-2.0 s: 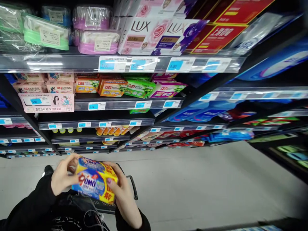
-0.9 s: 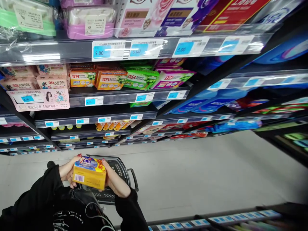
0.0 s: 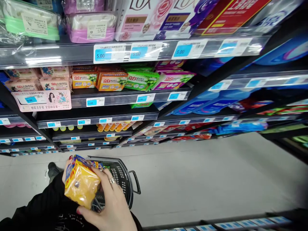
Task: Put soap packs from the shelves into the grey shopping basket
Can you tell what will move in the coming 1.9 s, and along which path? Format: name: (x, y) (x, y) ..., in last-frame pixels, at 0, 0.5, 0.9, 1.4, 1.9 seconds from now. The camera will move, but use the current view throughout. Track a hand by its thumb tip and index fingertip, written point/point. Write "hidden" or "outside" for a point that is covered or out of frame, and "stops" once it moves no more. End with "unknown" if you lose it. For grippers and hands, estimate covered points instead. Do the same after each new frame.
yellow and blue OMO soap pack: (83, 182) (96, 182) (104, 194) (101, 188) (100, 193)
left hand: (74, 153)/(90, 167) (81, 193)/(85, 160) (100, 209)/(100, 172) (87, 213)/(89, 163) (85, 207)/(87, 212)
right hand: (78, 212)/(88, 169) (97, 197)/(100, 164) unknown

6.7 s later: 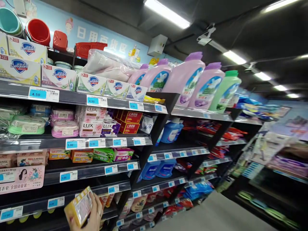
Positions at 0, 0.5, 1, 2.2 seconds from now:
right hand: (78, 210)/(90, 193) outside outside unknown

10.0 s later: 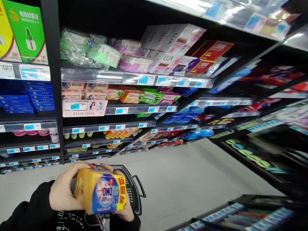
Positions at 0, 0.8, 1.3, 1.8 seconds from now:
yellow and blue OMO soap pack: (101, 191) (95, 196) (72, 189) (91, 176)
left hand: (91, 204)/(91, 168) (82, 196)/(84, 175) unknown
right hand: (110, 209)/(104, 170) (110, 215)/(110, 171) (68, 217)/(81, 177) (102, 182)/(102, 177)

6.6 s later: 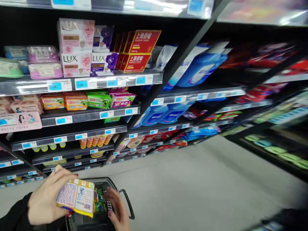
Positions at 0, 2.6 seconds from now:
yellow and blue OMO soap pack: (76, 197) outside
left hand: (61, 204)/(75, 178) outside/(62, 206)

